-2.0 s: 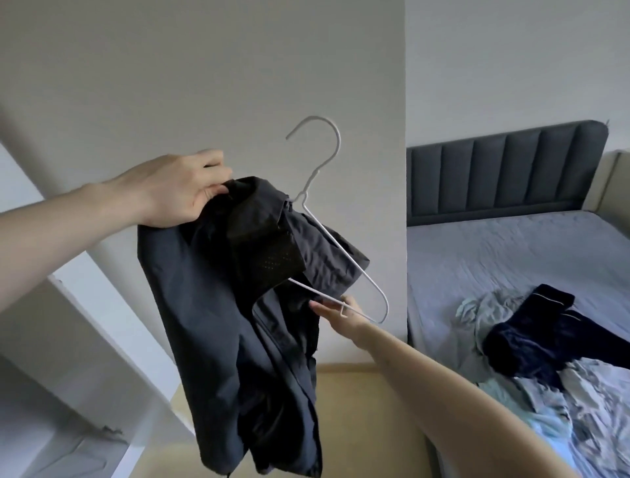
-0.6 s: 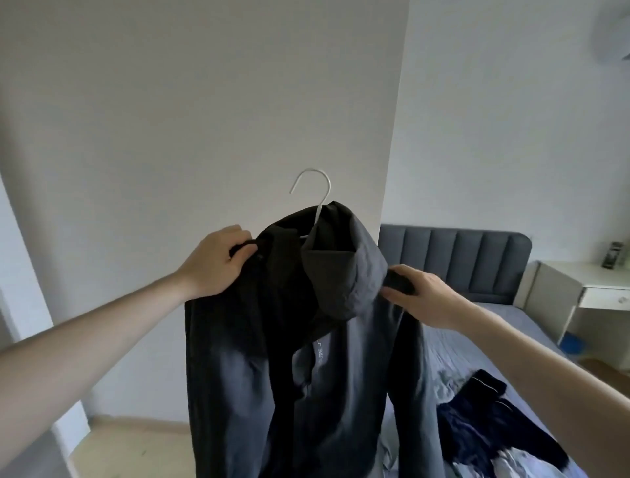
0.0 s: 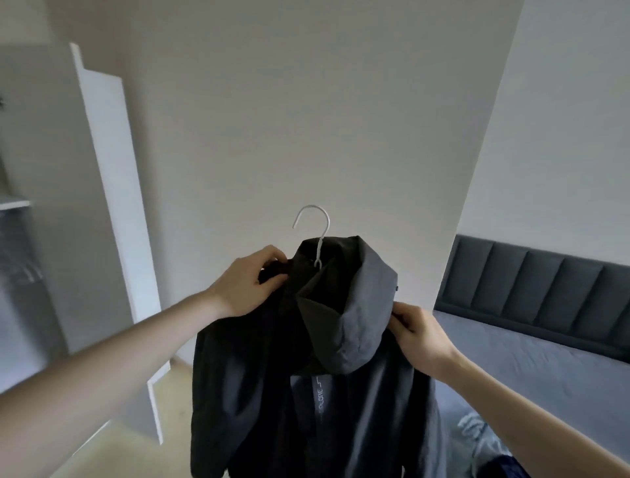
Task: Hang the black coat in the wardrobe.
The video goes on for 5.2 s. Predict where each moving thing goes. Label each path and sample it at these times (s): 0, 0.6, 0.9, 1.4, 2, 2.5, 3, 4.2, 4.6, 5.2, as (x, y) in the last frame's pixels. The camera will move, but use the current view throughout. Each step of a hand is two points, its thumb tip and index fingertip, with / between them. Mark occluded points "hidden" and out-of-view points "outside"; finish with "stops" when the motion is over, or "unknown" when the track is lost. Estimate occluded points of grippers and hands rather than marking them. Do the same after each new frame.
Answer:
black hooded coat: (315, 375) (181, 409) (65, 418) (10, 375) (16, 323) outside outside outside outside outside
white wire hanger: (318, 262) (118, 306) (9, 297) outside hidden hidden hidden hidden hidden hidden
left hand: (284, 275)/(286, 267) (66, 315)/(70, 305) outside outside outside outside outside outside outside outside
right hand: (386, 314)/(373, 324) (227, 336)/(228, 349) (119, 337)/(120, 351) (48, 303)/(46, 315) (12, 285)/(13, 286) outside outside outside outside outside

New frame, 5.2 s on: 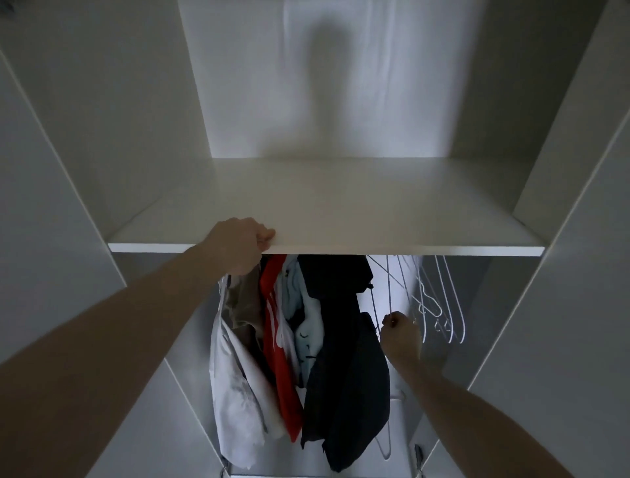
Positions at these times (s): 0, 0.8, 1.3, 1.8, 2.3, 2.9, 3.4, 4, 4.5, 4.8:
white wire hanger: (384, 301) (377, 334) (373, 323) (391, 297) (411, 324) (410, 312) (388, 317) (371, 327) (363, 330) (350, 335)
white wire hanger: hidden (424, 281) (424, 281) (424, 281) (424, 281) (424, 281) (424, 281) (406, 276) stops
left hand: (263, 235)/(271, 224) (260, 259)/(274, 231) (262, 256)/(274, 231) (262, 258)/(272, 229) (356, 341)/(368, 334) (384, 292)/(369, 279) (383, 294)/(394, 294) (362, 294)/(375, 286) (348, 296)/(358, 289) (337, 301)/(349, 292)
right hand: (392, 321)/(386, 332) (411, 391)/(402, 411) (403, 363)/(396, 373) (421, 331)/(413, 333) (444, 385)/(438, 393) (452, 378)/(443, 378) (406, 353)/(402, 366) (421, 300)/(414, 294) (422, 297)/(417, 292) (420, 294)/(417, 287)

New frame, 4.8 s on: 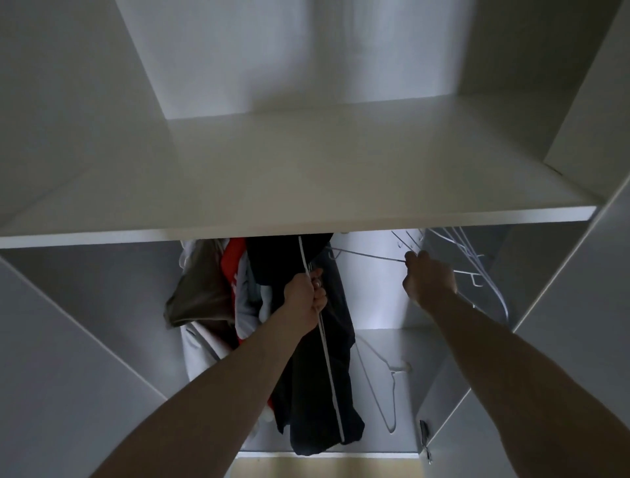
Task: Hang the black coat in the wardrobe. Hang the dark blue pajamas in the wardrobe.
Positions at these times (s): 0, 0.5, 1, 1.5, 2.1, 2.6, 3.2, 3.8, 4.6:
white wire hanger: (323, 330) (338, 372) (339, 469) outside hidden hidden hidden hidden hidden
white wire hanger: (394, 248) (395, 251) (433, 282) hidden hidden hidden hidden hidden hidden
left hand: (311, 286)/(324, 275) (336, 342)/(353, 331) (346, 410)/(358, 403) outside unknown
right hand: (415, 269)/(412, 261) (413, 276)/(420, 261) (418, 412)/(422, 376) outside unknown

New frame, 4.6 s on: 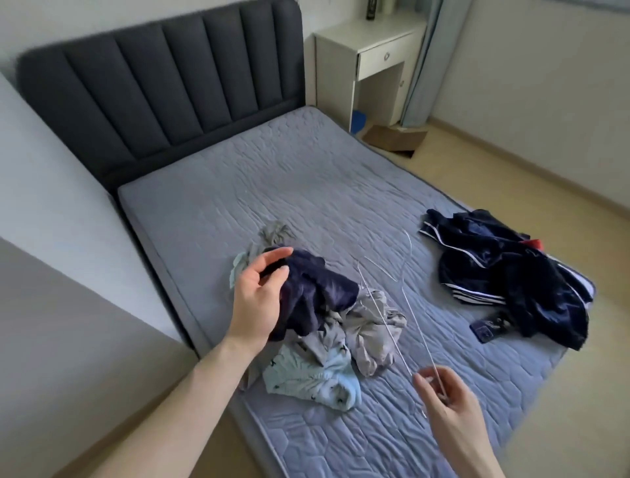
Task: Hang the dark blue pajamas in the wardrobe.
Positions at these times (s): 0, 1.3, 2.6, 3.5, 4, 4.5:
dark blue pajama pants: (305, 291) outside outside outside outside outside
left hand: (286, 268)/(293, 251) outside unknown

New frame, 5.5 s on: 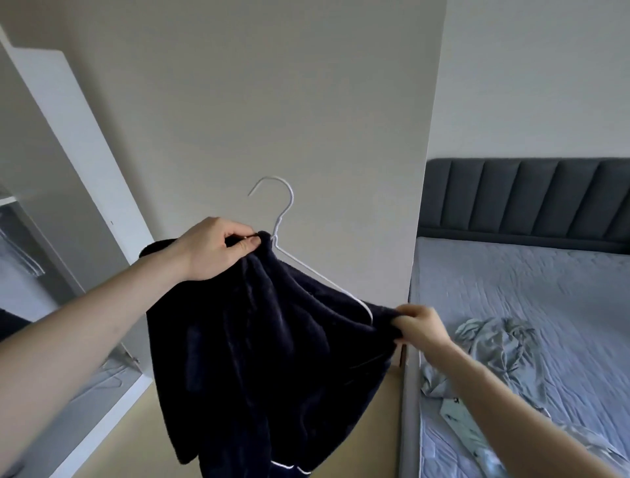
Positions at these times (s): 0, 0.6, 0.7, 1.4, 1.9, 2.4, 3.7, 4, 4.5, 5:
dark blue pajama pants: (271, 350) (323, 330) (308, 324) (72, 328) (31, 310) (51, 268) outside outside outside outside
white wire hanger: (281, 271) (278, 255) (251, 253) (22, 268) outside hidden hidden hidden hidden hidden
left hand: (258, 236)/(237, 248) (261, 253)/(244, 275) (230, 251)/(214, 277) (49, 268)/(50, 285) (13, 275)/(6, 281) (16, 257)/(7, 255) outside outside outside outside
right hand: (397, 326)/(385, 323) (340, 277)/(326, 276) (337, 257)/(329, 249) (118, 280)/(142, 287) (63, 280)/(66, 289) (50, 252)/(42, 259) outside outside outside outside

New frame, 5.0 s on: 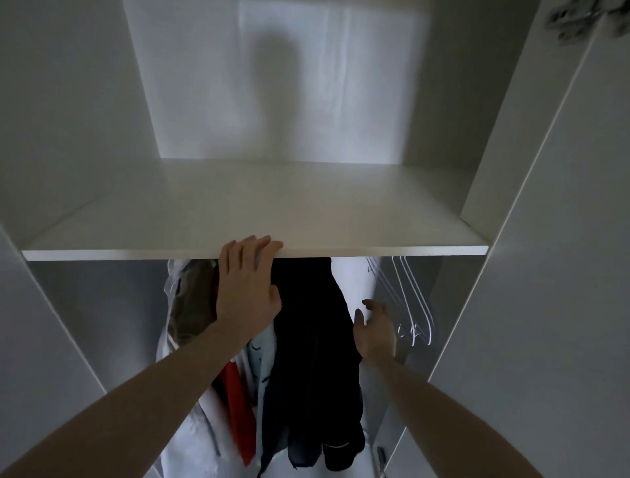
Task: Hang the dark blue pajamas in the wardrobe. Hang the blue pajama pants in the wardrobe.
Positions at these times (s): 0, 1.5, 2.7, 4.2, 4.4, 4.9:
white wire hanger: (386, 291) (366, 299) hidden hidden hidden hidden
right hand: (359, 310)/(364, 301) (392, 340)/(391, 344) unknown

